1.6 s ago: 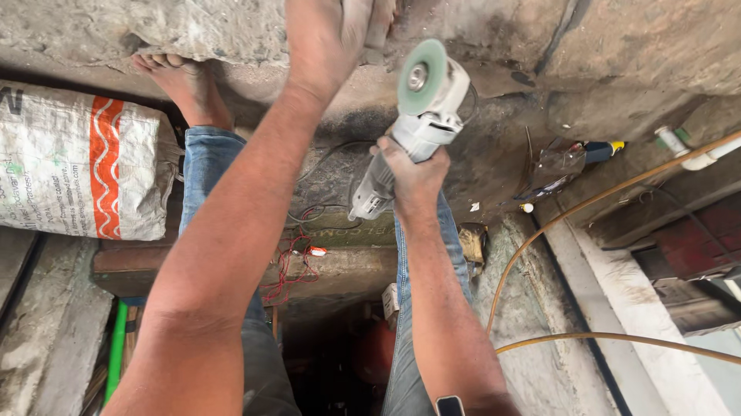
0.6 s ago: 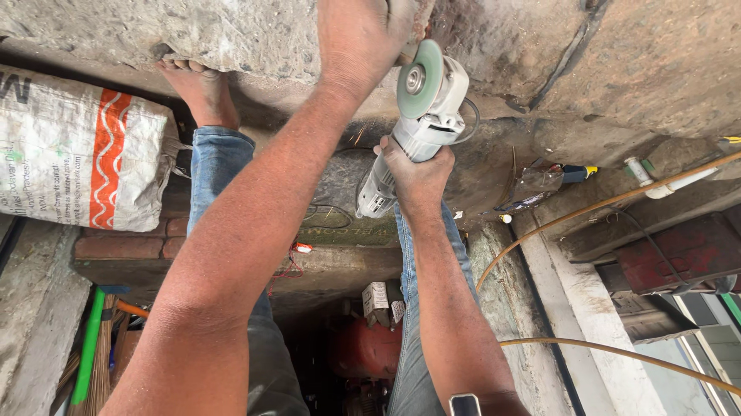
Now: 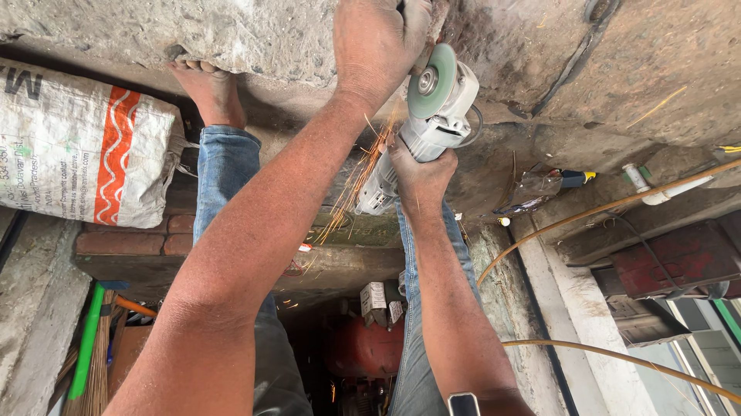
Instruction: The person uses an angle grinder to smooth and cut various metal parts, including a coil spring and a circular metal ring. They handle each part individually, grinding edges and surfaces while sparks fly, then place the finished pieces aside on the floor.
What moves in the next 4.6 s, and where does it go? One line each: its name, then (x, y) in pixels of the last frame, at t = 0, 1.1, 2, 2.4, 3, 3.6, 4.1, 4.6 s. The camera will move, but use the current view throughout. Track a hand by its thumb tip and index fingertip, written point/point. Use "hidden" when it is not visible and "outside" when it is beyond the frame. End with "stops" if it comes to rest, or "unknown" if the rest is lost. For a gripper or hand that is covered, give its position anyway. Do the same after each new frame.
grey angle grinder with green disc: (421, 134) (431, 143) (433, 134) (430, 132) (436, 146) (427, 149) (429, 142) (429, 137)
motor stator with copper windings: (426, 25) (418, 40) (428, 55) (429, 53) (428, 52) (424, 48) (436, 41) (438, 41)
left hand: outside/(408, 25) (419, 2)/(400, 11) (430, 1)/(419, 30) outside/(416, 31) (439, 3)/(422, 32) (419, 6)/(400, 25) (429, 0)/(415, 31) outside/(417, 29)
right hand: (389, 139)/(410, 129) (400, 150)/(410, 135) (404, 141)/(414, 133) (402, 136)/(411, 130) (416, 147)/(422, 134) (397, 159)/(408, 147) (400, 150)/(409, 142) (398, 145)/(413, 138)

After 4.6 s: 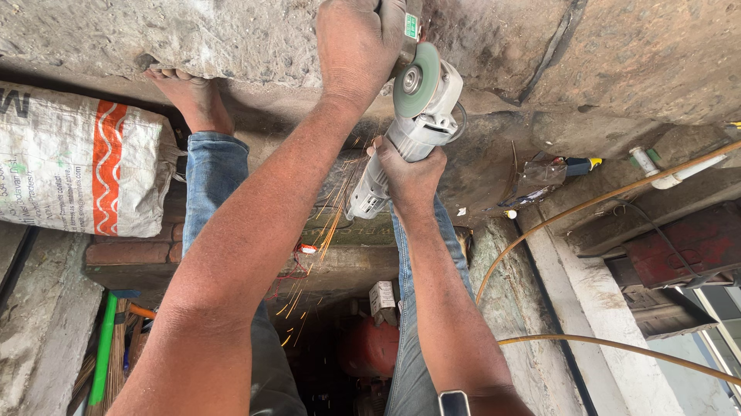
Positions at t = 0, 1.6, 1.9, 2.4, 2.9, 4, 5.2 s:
grey angle grinder with green disc: (410, 134) (420, 136) (416, 132) (420, 126) (422, 119) (416, 143) (422, 123)
motor stator with copper windings: (406, 35) hidden (410, 33) (419, 24) (423, 16) (396, 39) (418, 21)
right hand: (378, 144)/(394, 136) (390, 143)/(403, 132) (385, 143)/(401, 133) (386, 134)/(400, 126) (390, 122)/(404, 114) (388, 150)/(395, 140) (390, 130)/(404, 122)

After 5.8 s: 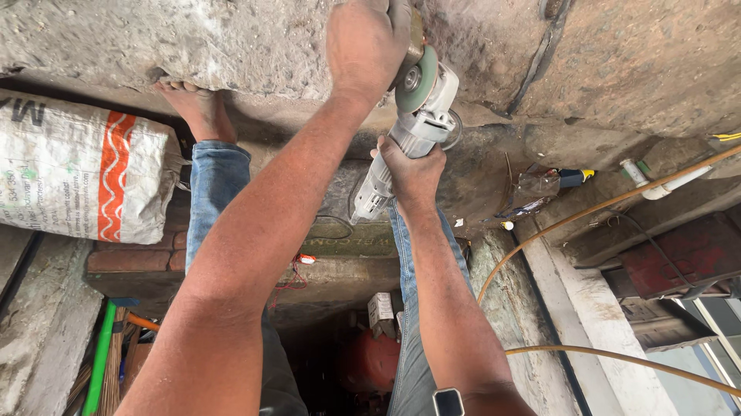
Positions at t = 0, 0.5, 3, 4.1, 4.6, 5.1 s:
grey angle grinder with green disc: (412, 135) (435, 152) (494, 176) (487, 175) (474, 170) (454, 178)
motor stator with copper windings: (410, 42) (378, 44) hidden hidden hidden hidden
left hand: outside/(389, 14) (328, 6)/(314, 23) outside unknown
right hand: (384, 142)/(394, 135) (416, 154)/(425, 139) (505, 166)/(495, 158) (494, 165)/(479, 157) (480, 163)/(466, 155) (458, 167)/(452, 159)

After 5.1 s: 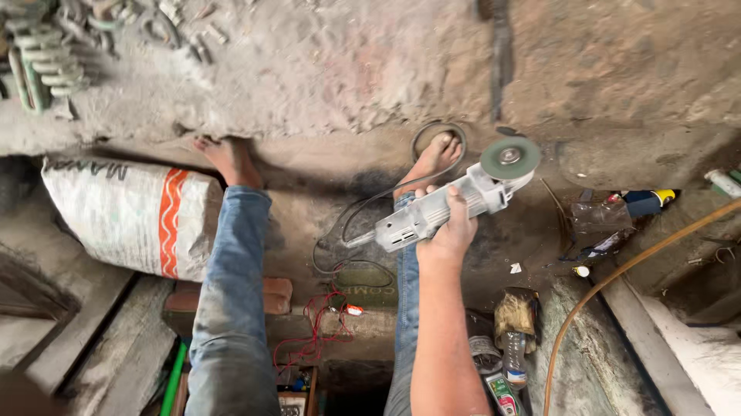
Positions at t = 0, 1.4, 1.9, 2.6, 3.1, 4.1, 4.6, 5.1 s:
grey angle grinder with green disc: (454, 205) (399, 199) (398, 199) (405, 197) (422, 199) (411, 202) (408, 201) (381, 196)
immersion heater with orange handle: (273, 1) (273, 1) (273, 1) (273, 1) (273, 1) (264, 2) (282, 68) (321, 105)
left hand: (211, 110)/(182, 94) (296, 162)/(287, 147) outside (324, 153)/(322, 130) (360, 258)/(372, 227) outside (212, 62)/(217, 22) (251, 108)/(254, 86)
right hand: (453, 192)/(451, 186) (390, 190)/(394, 181) (388, 190)/(394, 180) (398, 191)/(401, 179) (422, 192)/(412, 182) (405, 194)/(405, 186) (402, 198)/(407, 186) (357, 197)/(372, 180)

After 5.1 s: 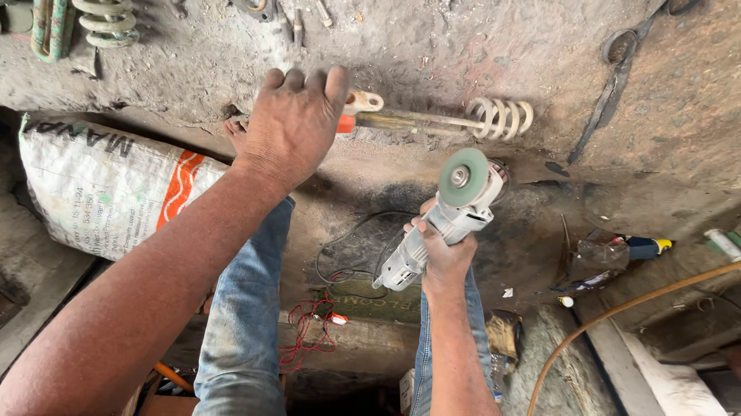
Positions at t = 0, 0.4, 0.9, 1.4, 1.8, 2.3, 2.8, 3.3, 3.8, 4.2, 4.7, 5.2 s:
grey angle grinder with green disc: (445, 225) (436, 218) (436, 212) (436, 213) (437, 213) (436, 215) (433, 216) (431, 216) (430, 220) (423, 224) (427, 224) (445, 212)
immersion heater with orange handle: (399, 118) (399, 130) (398, 134) (401, 132) (402, 133) (395, 143) (390, 142) (391, 144) (390, 141) (392, 141) (392, 139) (413, 133)
left hand: (317, 107)/(327, 83) (334, 127)/(343, 90) (350, 131)/(346, 102) (344, 123)/(343, 97) (348, 123)/(345, 96) (320, 155)/(322, 129) (318, 158)/(324, 129) (319, 159)/(323, 136) (319, 156)/(319, 132) (317, 154)/(316, 134) (318, 152)/(316, 132) (347, 150)/(344, 125)
right hand: (419, 222)/(434, 205) (413, 217)/(425, 202) (409, 210)/(423, 197) (410, 214)/(422, 200) (411, 214)/(422, 200) (410, 214)/(421, 201) (407, 216)/(423, 202) (404, 216)/(420, 203) (405, 222)/(416, 209) (398, 229)/(409, 219) (402, 227)/(414, 216) (416, 215)/(423, 201)

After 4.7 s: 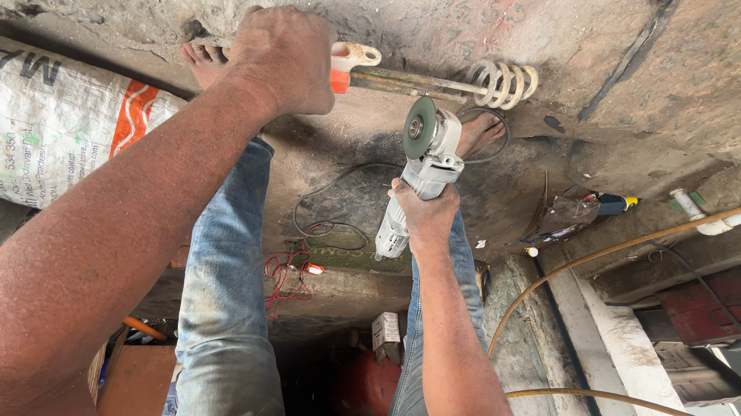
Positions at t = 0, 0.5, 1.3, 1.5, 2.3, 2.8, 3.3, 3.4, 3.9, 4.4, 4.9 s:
grey angle grinder with green disc: (424, 179) (448, 169) (422, 165) (406, 172) (426, 179) (448, 186) (462, 189) (459, 189) (461, 184) (462, 170) (468, 159)
immersion heater with orange handle: (394, 81) (420, 75) hidden hidden hidden hidden hidden hidden hidden hidden hidden
pale blue-green metal coil: hidden hidden hidden hidden outside outside outside outside (453, 26) (456, 35) (464, 22)
left hand: (306, 92)/(304, 66) (339, 91)/(335, 59) (261, 36)/(259, 19) (264, 40)/(258, 19) outside outside (448, 41)/outside (436, 48)/outside (439, 64)/outside (415, 28)/outside (433, 26)/outside
right hand: (397, 182)/(411, 170) (415, 171)/(424, 155) (404, 161)/(412, 141) (391, 167)/(400, 146) (405, 176)/(419, 150) (433, 177)/(440, 161) (449, 179)/(453, 166) (448, 177)/(453, 166) (445, 176)/(454, 161) (427, 171)/(443, 160) (441, 163)/(461, 145)

